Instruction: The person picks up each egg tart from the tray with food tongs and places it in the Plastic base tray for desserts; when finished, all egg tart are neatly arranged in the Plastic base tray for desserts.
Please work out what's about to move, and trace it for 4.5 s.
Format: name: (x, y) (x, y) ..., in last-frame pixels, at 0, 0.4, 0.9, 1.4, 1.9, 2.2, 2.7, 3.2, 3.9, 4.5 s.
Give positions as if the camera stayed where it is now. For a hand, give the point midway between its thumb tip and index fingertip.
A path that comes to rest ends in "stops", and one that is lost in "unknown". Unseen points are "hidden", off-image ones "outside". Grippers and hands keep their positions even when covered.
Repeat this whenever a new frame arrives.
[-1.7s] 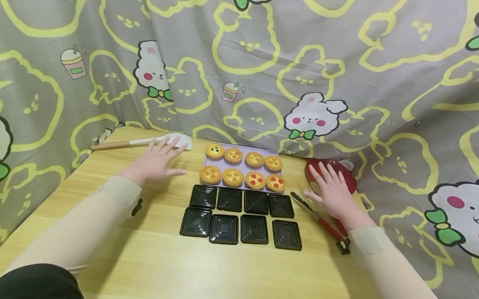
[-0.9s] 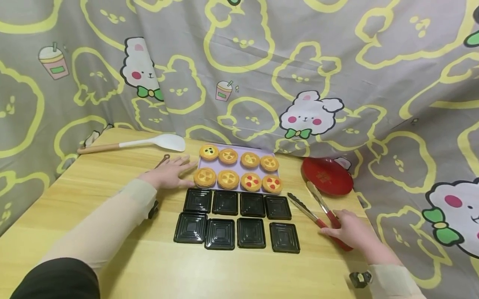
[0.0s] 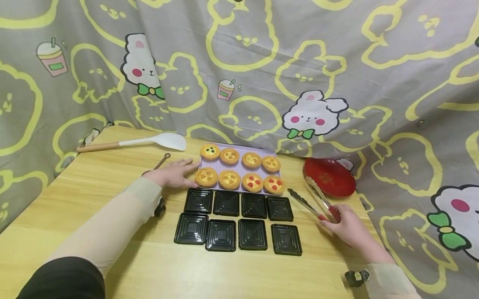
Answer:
red-handled metal tongs: (317, 205) (303, 196) (293, 197) (295, 196) (305, 210) (306, 218) (307, 215) (288, 191) (273, 191) (274, 188)
egg tart with red berries: (273, 184) (273, 184) (273, 184) (274, 181) (281, 195) (282, 204) stops
right hand: (326, 220) (312, 206) (302, 206) (302, 204) (315, 219) (315, 227) (315, 225) (299, 201) (280, 196) (284, 194)

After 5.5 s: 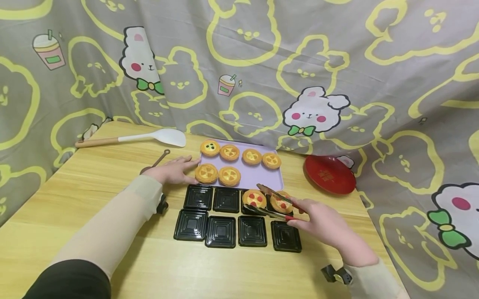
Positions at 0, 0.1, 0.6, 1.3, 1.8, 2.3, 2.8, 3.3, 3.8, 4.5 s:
red-handled metal tongs: (278, 208) (281, 203) (259, 184) (248, 184) (252, 185) (249, 202) (248, 187) (229, 179) (225, 179) (224, 189)
egg tart with yellow topping: (230, 176) (230, 176) (230, 176) (229, 175) (231, 175) (227, 195) stops
egg tart with yellow topping: (207, 174) (207, 174) (207, 174) (207, 174) (207, 174) (207, 174) (207, 174) (207, 174) (206, 173) (200, 185)
right hand: (290, 211) (291, 207) (266, 188) (255, 193) (259, 193) (258, 206) (256, 195) (237, 190) (231, 185) (232, 192)

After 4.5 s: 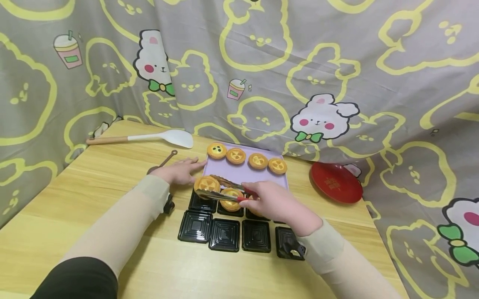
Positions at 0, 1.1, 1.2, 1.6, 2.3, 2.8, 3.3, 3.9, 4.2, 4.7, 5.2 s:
red-handled metal tongs: (231, 191) (280, 160) (288, 158) (298, 171) (292, 175) (288, 170) (244, 199) (233, 224) (229, 225) (243, 183) (276, 165)
egg tart with yellow topping: (207, 187) (202, 195) stops
egg tart with yellow topping: (277, 166) (277, 166) (277, 166) (277, 166) (277, 166) (267, 157) (213, 192) (196, 222) stops
right hand: (239, 195) (287, 165) (299, 164) (308, 177) (303, 181) (295, 177) (258, 203) (237, 226) (234, 227) (253, 189) (282, 168)

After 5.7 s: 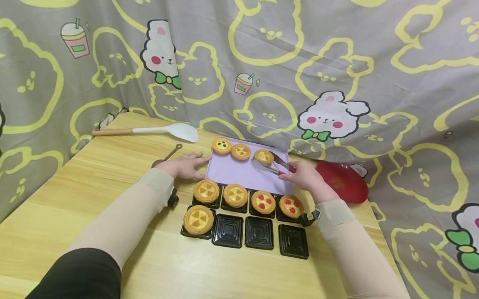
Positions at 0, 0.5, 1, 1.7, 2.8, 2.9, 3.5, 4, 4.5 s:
red-handled metal tongs: (278, 166) (280, 164) (274, 180) (264, 228) (274, 164) (271, 162) (258, 158) (260, 159) (282, 163)
egg tart with yellow topping: (263, 157) (265, 154) (249, 168) (232, 223) (230, 229) stops
egg tart with yellow topping: (241, 152) (241, 152) (241, 152) (241, 152) (241, 152) (241, 152) (241, 152) (244, 151) (259, 149)
right hand: (283, 174) (284, 169) (284, 186) (273, 232) (282, 170) (279, 166) (265, 169) (265, 164) (291, 168)

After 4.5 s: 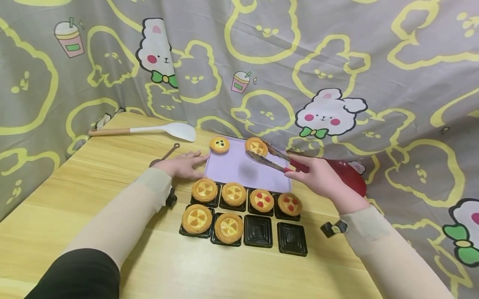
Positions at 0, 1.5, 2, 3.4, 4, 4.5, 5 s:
red-handled metal tongs: (280, 161) (301, 229) (288, 162) (240, 148) (285, 167) (327, 220) (331, 250)
egg tart with yellow topping: (256, 148) (260, 229) stops
egg tart with blueberries: (219, 145) (219, 145) (219, 145) (222, 138) (259, 151) (291, 202) (295, 232)
right hand: (289, 166) (309, 233) (294, 166) (245, 153) (295, 173) (337, 230) (342, 260)

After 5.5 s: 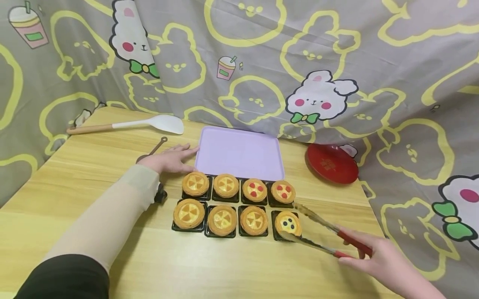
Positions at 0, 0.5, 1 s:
red-handled metal tongs: (327, 237) (327, 187) (316, 191)
right hand: (339, 244) (338, 204) (326, 203)

